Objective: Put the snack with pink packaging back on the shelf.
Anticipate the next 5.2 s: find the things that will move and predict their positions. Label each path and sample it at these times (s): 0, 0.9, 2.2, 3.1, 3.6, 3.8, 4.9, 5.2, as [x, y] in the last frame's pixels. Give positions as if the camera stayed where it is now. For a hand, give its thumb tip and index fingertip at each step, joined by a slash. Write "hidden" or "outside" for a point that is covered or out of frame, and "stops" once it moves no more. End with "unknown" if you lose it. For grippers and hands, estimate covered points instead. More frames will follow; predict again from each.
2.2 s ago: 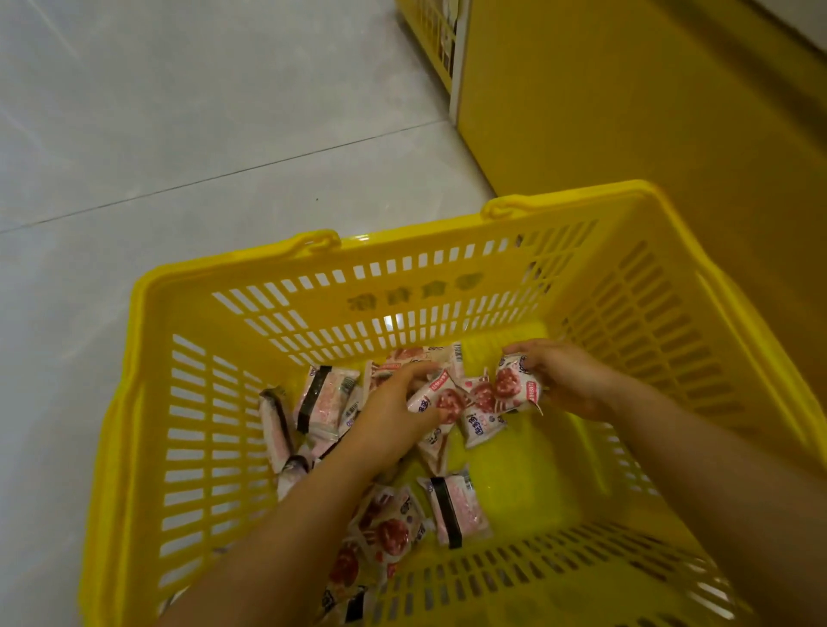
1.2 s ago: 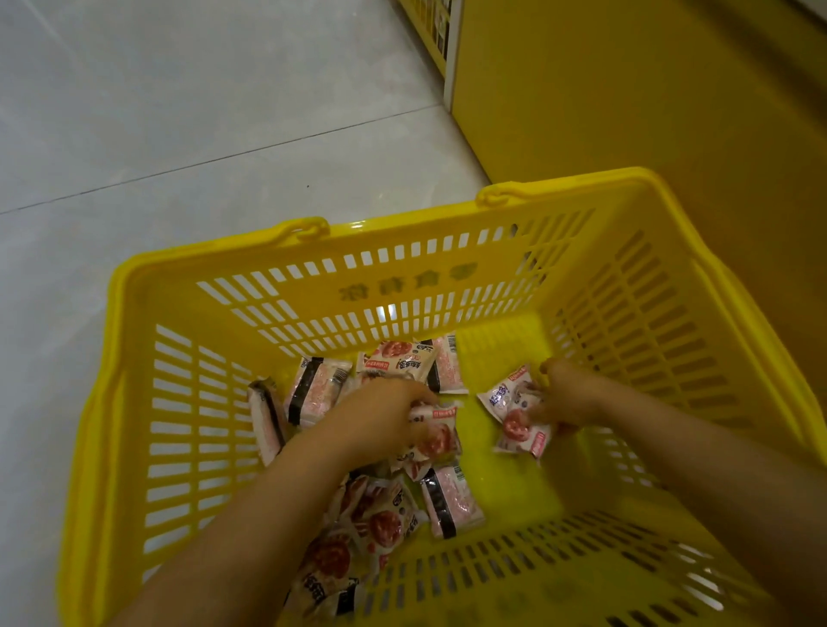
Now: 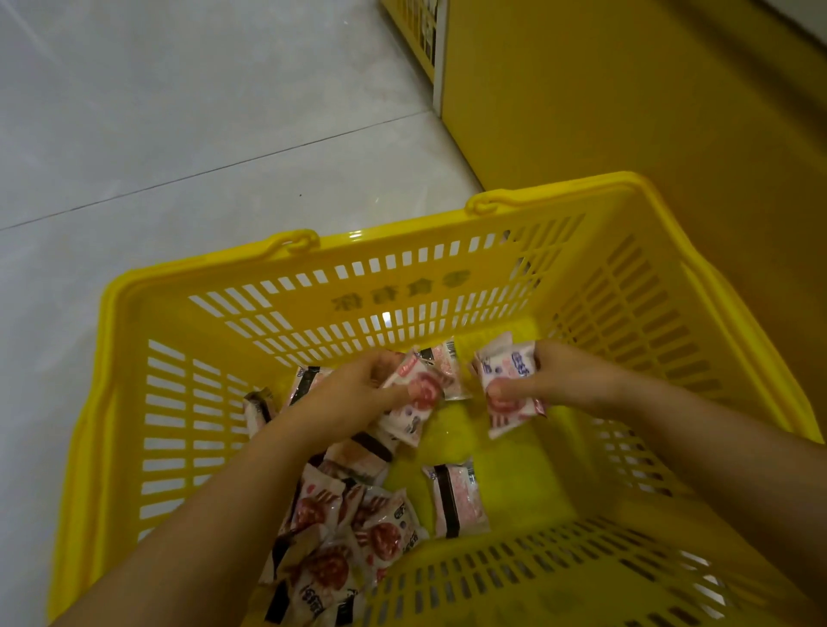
bunch of pink snack packets: [509, 385] [510, 357] [500, 417] [501, 425] [511, 408] [510, 391] hidden hidden
pink snack packet: [412, 397] [426, 360] [488, 389] hidden hidden hidden hidden hidden
bunch of pink snack packets: hidden hidden [395, 381] [398, 401] [401, 420] [414, 382] hidden hidden
left hand: [420, 385]/[412, 371] [421, 349]/[415, 333] [492, 390]/[491, 381] [389, 405]/[399, 362] [394, 435]/[401, 382] [417, 408]/[407, 373] unknown
right hand: [489, 397]/[491, 384] [495, 361]/[481, 342] [513, 439]/[486, 405] [503, 459]/[483, 378] [503, 434]/[515, 340] [496, 431]/[516, 356] unknown

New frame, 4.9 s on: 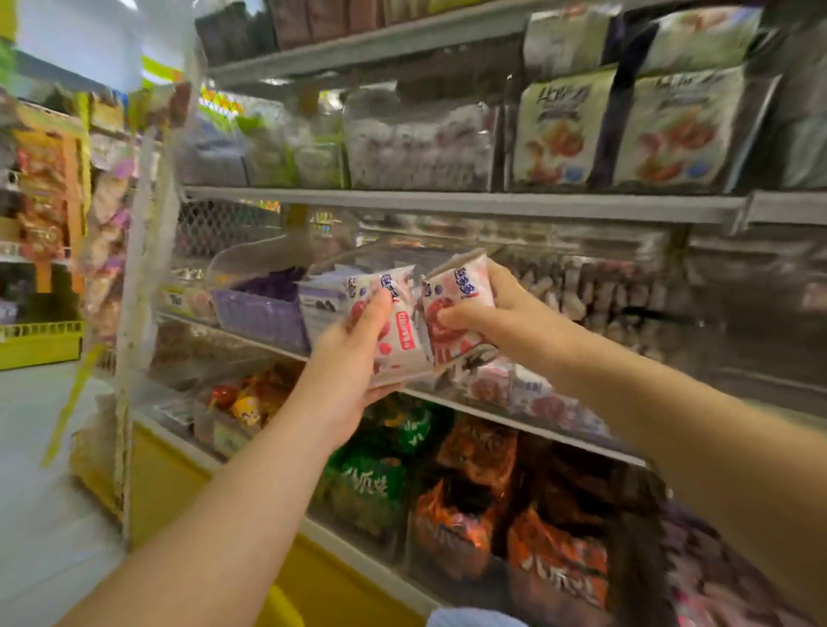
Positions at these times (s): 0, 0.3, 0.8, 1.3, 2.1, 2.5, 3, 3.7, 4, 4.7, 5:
bunch of pink snack packets: [455, 310] [606, 287] [600, 298] [600, 306] hidden hidden hidden hidden hidden hidden hidden
bunch of pink snack packets: [390, 326] [450, 308] [435, 292] [444, 301] [478, 270] [490, 309] [562, 285] [655, 299] [646, 293] [612, 285] hidden
left hand: [388, 296]/[404, 305] [453, 279]/[456, 291] [440, 274]/[446, 288] [448, 286]/[457, 294] [470, 253]/[502, 262] [450, 275]/[451, 256] [489, 319]/[497, 313] [563, 310]/[566, 274] [637, 328]/[623, 296] [583, 307]/[578, 262] [505, 326]/[510, 283]
right hand: [434, 321]/[460, 267] [588, 302]/[621, 239] [578, 305]/[617, 272] [596, 324]/[574, 283] [475, 323]/[459, 245] [479, 317]/[478, 299] [540, 300]/[538, 281] [658, 309]/[647, 299] [647, 321]/[641, 315] [610, 301]/[617, 284] [566, 325]/[566, 306]

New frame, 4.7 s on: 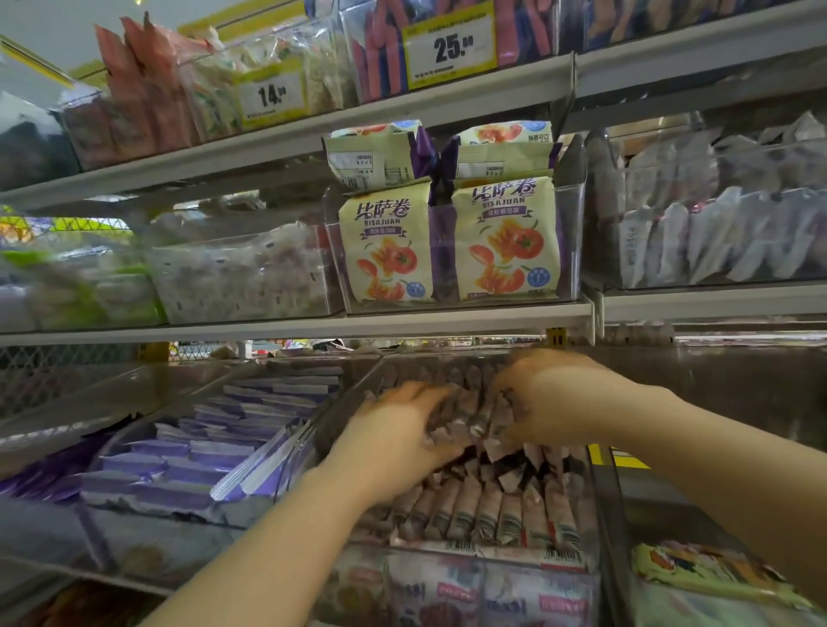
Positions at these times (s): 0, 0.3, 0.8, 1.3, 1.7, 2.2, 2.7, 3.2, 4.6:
pink snack packet: [324, 501] [326, 506] [342, 489] [337, 472] [350, 464] [343, 469] [275, 520] hidden hidden
left hand: [465, 441]/[453, 379] [376, 487]/[380, 417] [337, 501]/[373, 432] [350, 494]/[357, 417] [335, 482]/[343, 434] [335, 474]/[347, 429] outside unknown
right hand: [494, 430]/[498, 401] [453, 466]/[453, 430] [429, 440]/[402, 394] [351, 463]/[333, 426] [330, 476]/[349, 456] [342, 479]/[350, 435] outside outside outside

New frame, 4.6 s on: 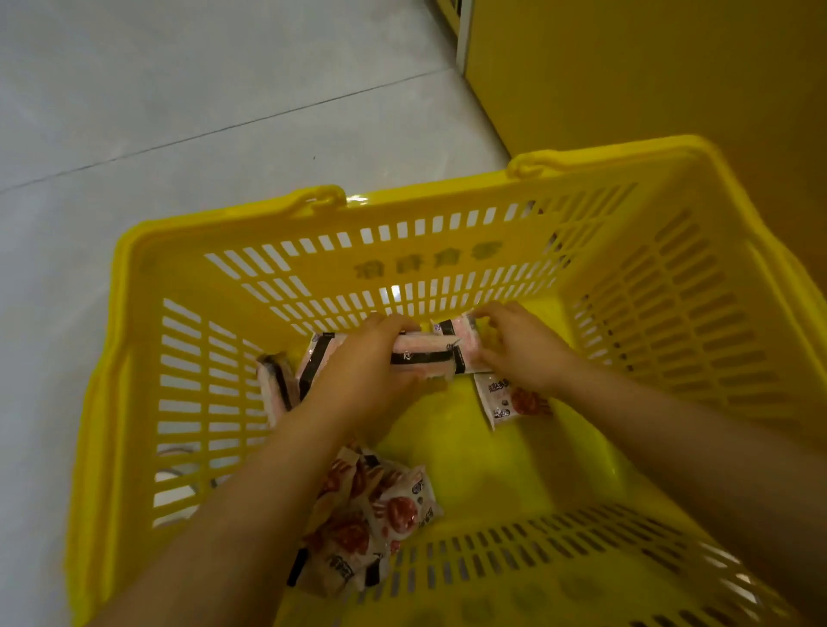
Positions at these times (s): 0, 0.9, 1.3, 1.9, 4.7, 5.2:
bunch of pink snack packets: [465, 344] [512, 371] [517, 387] [527, 376] [507, 371] [507, 377]
left hand: [426, 369]/[421, 325] [382, 383]/[422, 329] [397, 373]/[411, 330] [428, 404]/[410, 394] unknown
right hand: [472, 353]/[475, 313] [501, 396]/[511, 348] [516, 389]/[504, 348] [526, 377]/[531, 359] [508, 410]/[505, 339] [504, 415]/[504, 340]

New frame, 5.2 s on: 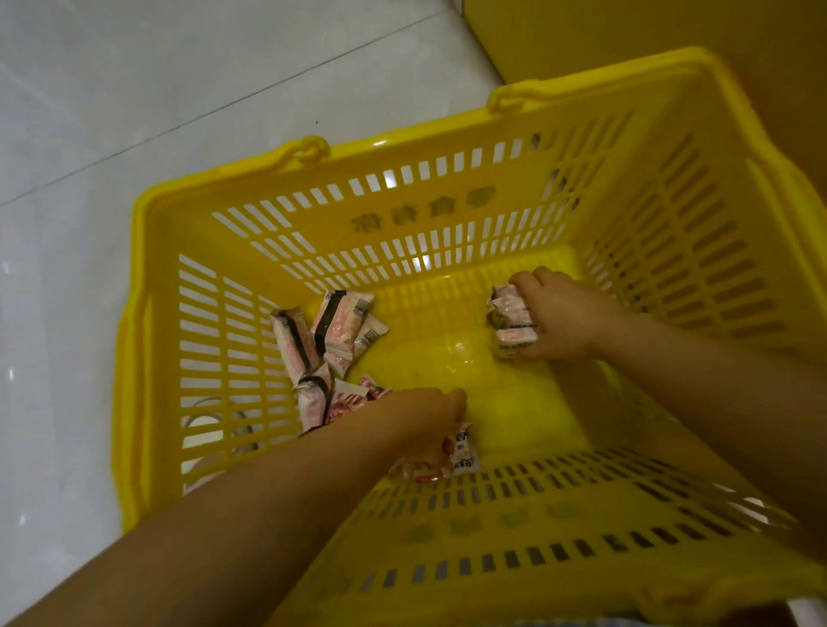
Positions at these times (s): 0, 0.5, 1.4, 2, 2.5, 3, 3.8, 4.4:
bunch of pink snack packets: [512, 321] [523, 290] [518, 288] outside hidden hidden hidden hidden
bunch of pink snack packets: [437, 452] [429, 339] [451, 354] [515, 68] hidden hidden hidden hidden
left hand: [445, 464]/[455, 412] [431, 324]/[415, 319] [458, 381]/[446, 301] outside/[563, 9] unknown
right hand: [509, 356]/[508, 285] [507, 317]/[536, 246] [503, 310]/[530, 240] outside unknown

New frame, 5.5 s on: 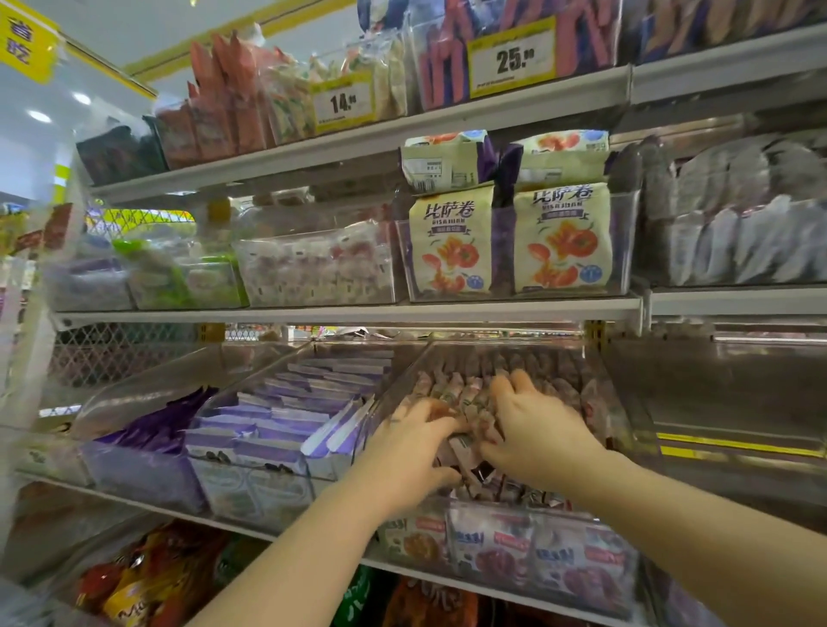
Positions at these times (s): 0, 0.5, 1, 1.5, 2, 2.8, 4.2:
bunch of pink snack packets: [481, 416] [477, 428] [450, 437] hidden hidden hidden hidden
bunch of pink snack packets: [446, 427] [444, 434] [420, 448] hidden hidden hidden hidden
left hand: [460, 468]/[470, 417] [424, 450]/[469, 406] [418, 452]/[435, 418] outside outside unknown
right hand: [469, 436]/[488, 388] [493, 452]/[469, 407] [446, 442]/[445, 386] outside outside unknown

